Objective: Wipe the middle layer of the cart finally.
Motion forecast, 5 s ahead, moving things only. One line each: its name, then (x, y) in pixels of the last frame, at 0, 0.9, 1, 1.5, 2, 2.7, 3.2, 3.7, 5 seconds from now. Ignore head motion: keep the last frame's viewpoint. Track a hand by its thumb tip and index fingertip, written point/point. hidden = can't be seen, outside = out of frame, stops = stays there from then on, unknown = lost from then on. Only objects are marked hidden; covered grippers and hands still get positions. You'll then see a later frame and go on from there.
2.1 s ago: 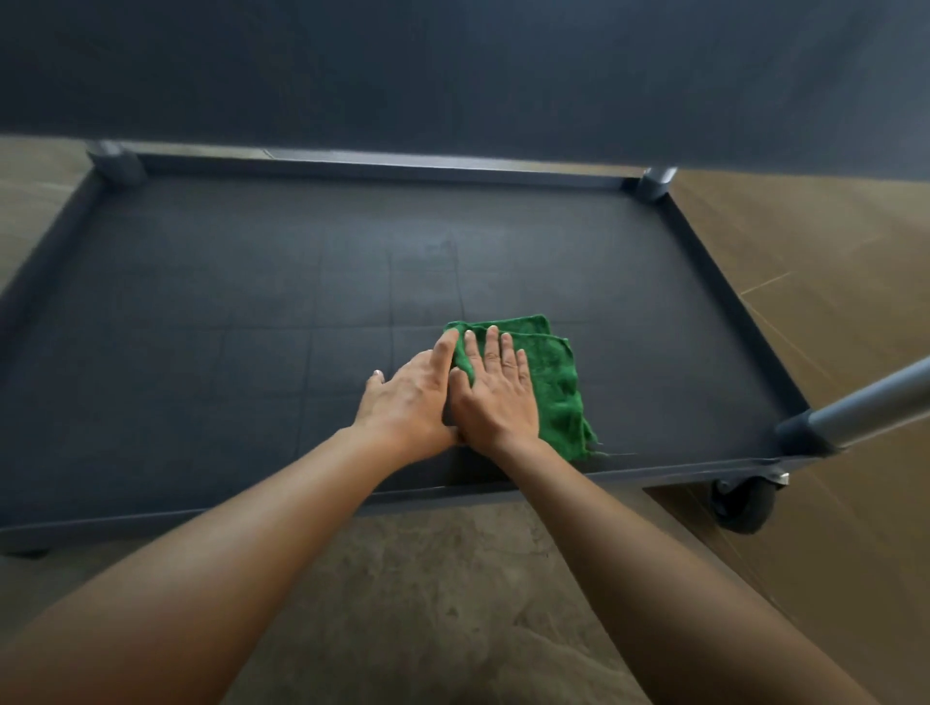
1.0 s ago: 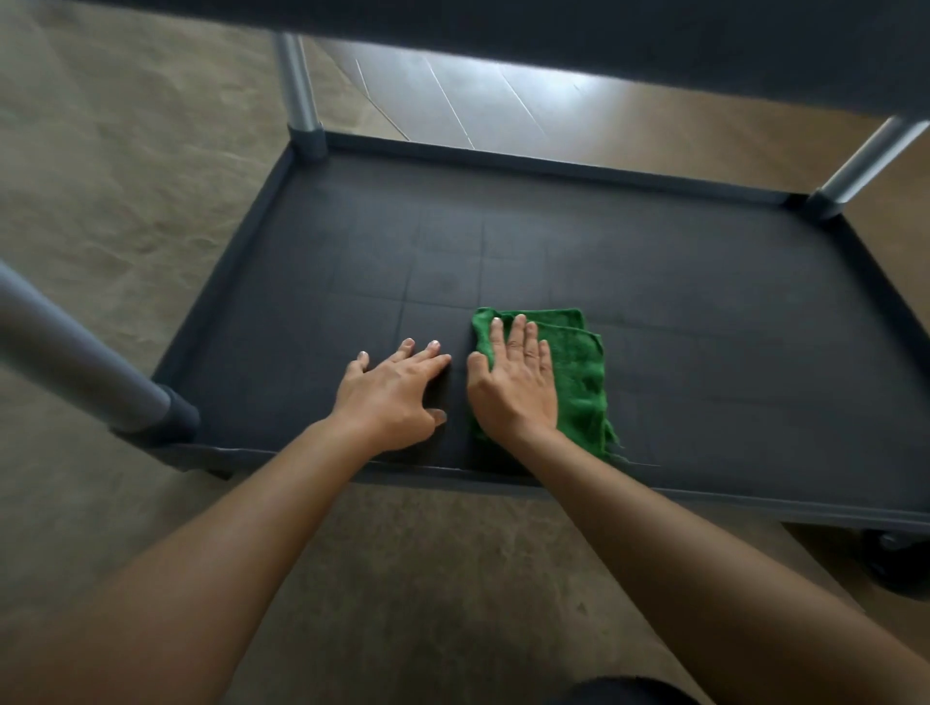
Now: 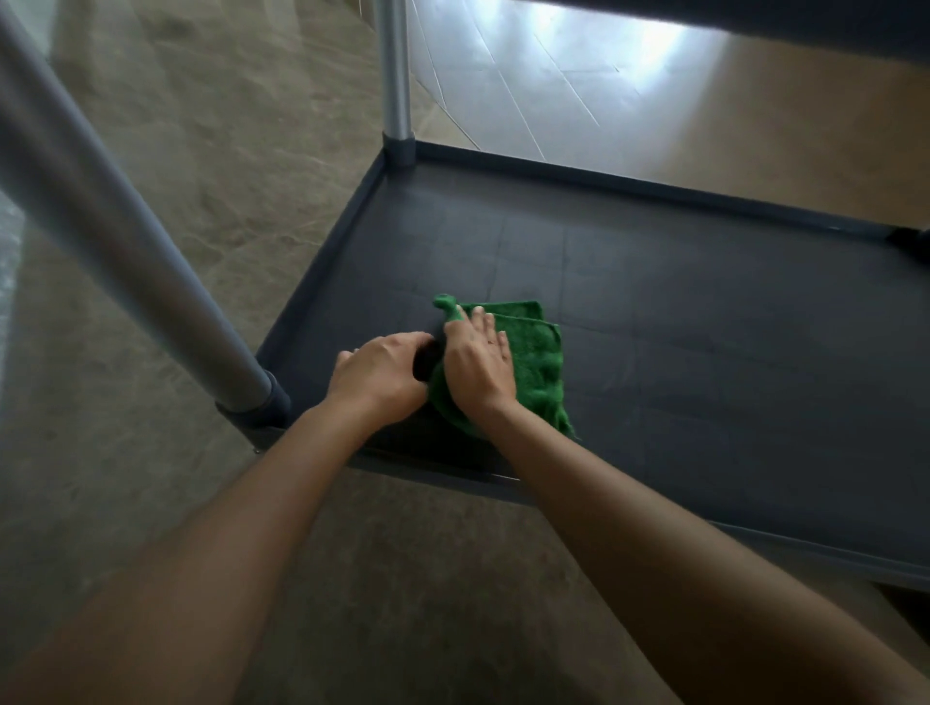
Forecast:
green cleaning cloth: (519, 366) (813, 306) (857, 307) outside outside outside (846, 326) (767, 311) (508, 268)
left hand: (436, 370)/(439, 341) (815, 334)/(785, 283) (861, 340)/(834, 286) outside (926, 430)/(915, 390) (813, 363)/(806, 331) (682, 343)/(684, 307) (629, 325)/(635, 286) (426, 301)/(421, 269)
right hand: (457, 326)/(452, 318) (845, 265)/(830, 270) (894, 267)/(883, 274) outside (896, 310)/(881, 293) (872, 311)/(864, 296) (772, 298)/(776, 282) (695, 283)/(703, 269) (451, 234)/(462, 225)

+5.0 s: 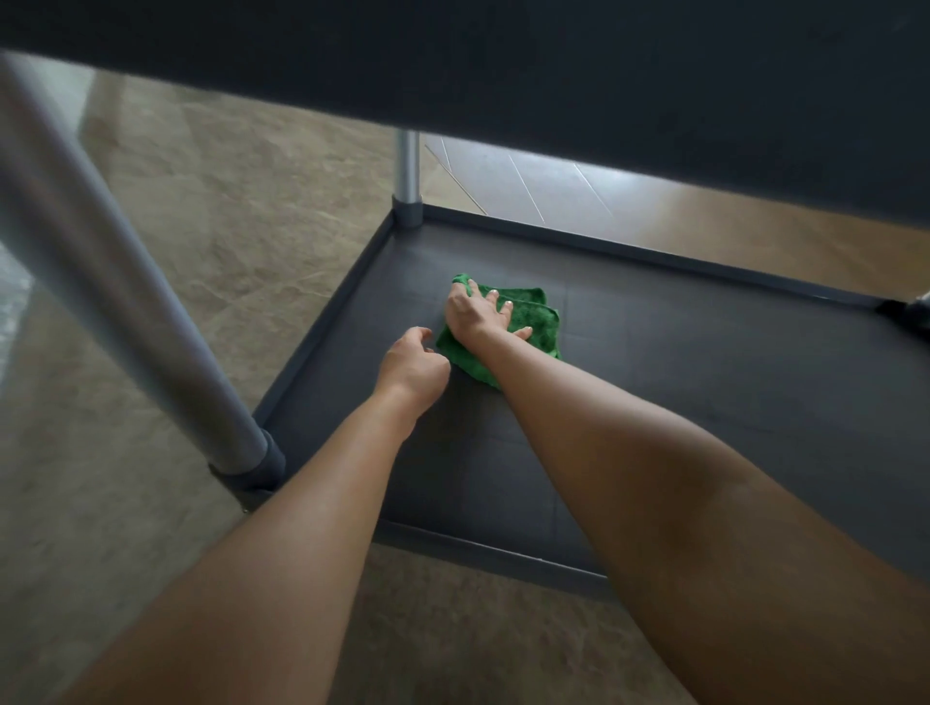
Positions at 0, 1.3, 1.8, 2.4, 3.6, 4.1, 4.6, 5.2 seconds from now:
green cleaning cloth: (511, 327) (412, 351) (504, 361) (887, 444) outside (842, 531) (750, 503) (653, 472)
left hand: (432, 360)/(427, 328) (366, 353)/(380, 332) (500, 341)/(509, 309) outside/(929, 379) (915, 541)/(907, 525) (713, 485)/(724, 481) (582, 472)/(600, 456) (475, 456)/(492, 437)
right hand: (458, 294)/(468, 285) (377, 321)/(379, 343) (521, 304)/(488, 325) outside/(903, 379) (919, 505)/(901, 478) (757, 471)/(756, 439) (663, 451)/(670, 419) (566, 427)/(577, 397)

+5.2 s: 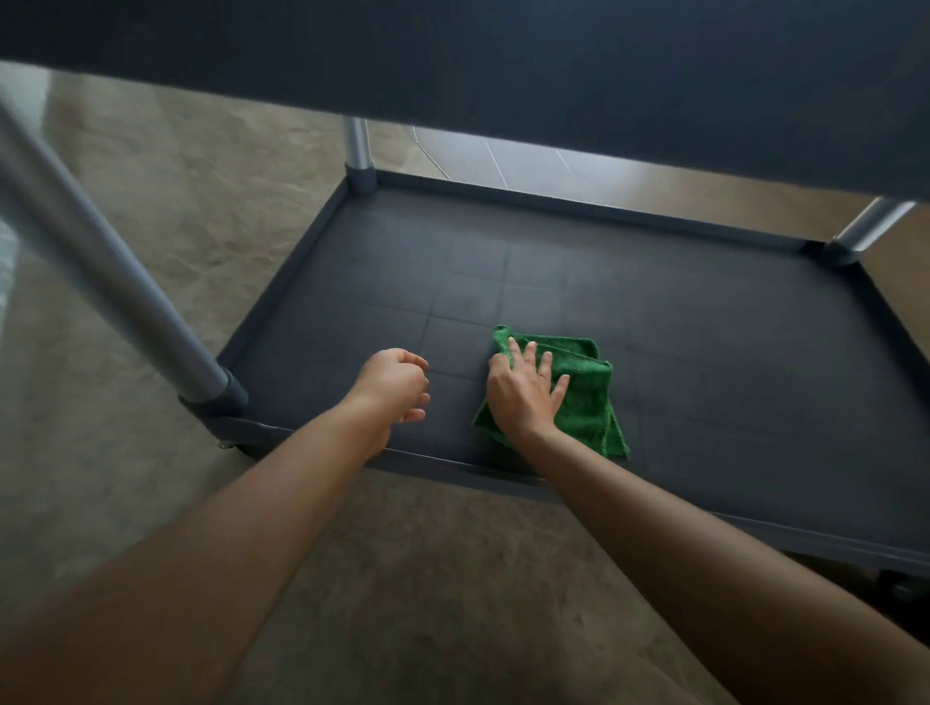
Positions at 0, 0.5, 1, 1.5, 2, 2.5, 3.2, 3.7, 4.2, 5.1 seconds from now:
green cleaning cloth: (570, 395) (430, 363) (343, 349) (350, 414) hidden hidden hidden hidden hidden hidden
left hand: (406, 383)/(423, 368) (320, 370)/(332, 358) (298, 358)/(316, 356) (303, 391)/(323, 390) unknown
right hand: (493, 360)/(508, 337) (358, 337)/(371, 315) (296, 337)/(295, 353) (320, 342)/(305, 386) unknown

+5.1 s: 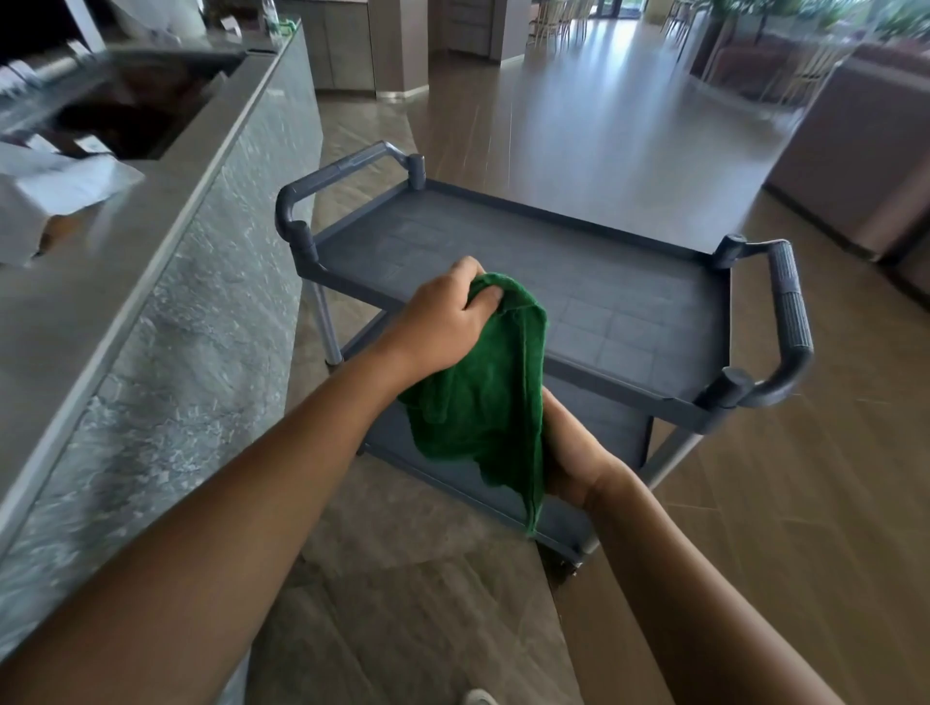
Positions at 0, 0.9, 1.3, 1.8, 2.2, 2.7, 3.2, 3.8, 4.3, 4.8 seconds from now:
green cleaning cloth: (487, 392) (461, 440) (513, 463) (713, 465) (865, 500) (906, 528) (879, 465) (873, 464) (881, 405) (914, 323)
left hand: (498, 285)/(481, 297) (425, 393)/(449, 431) (473, 396)/(516, 413) (673, 407)/(699, 402) (829, 457)/(835, 443) (866, 444)/(919, 458) (854, 432)/(906, 438) (843, 407)/(892, 411) (886, 356)/(889, 352) (901, 276)/(918, 274)
right hand: (506, 367)/(462, 393) (496, 439)/(467, 396) (545, 464)/(522, 419) (774, 462)/(736, 433) (894, 455)/(890, 453) (910, 466)/(867, 444) (918, 488)/(911, 415) (901, 407)/(887, 414) (877, 353)/(877, 338) (907, 278)/(894, 261)

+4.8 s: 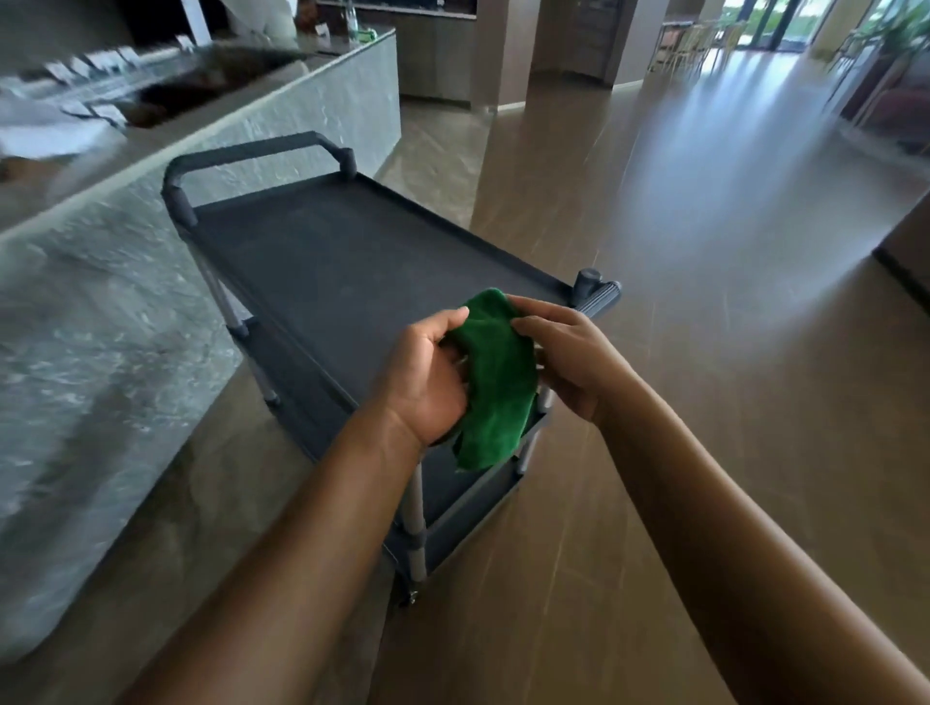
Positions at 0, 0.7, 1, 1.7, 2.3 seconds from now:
green cleaning cloth: (496, 378) (507, 408) (504, 415) (487, 423) (489, 422)
left hand: (469, 315)/(500, 317) (468, 385)/(486, 380) (463, 395)/(450, 373) (492, 406)/(470, 379) (491, 412)/(477, 388)
right hand: (514, 324)/(489, 298) (515, 367)/(496, 352) (506, 367)/(496, 349) (503, 391)/(516, 386) (492, 425)/(482, 413)

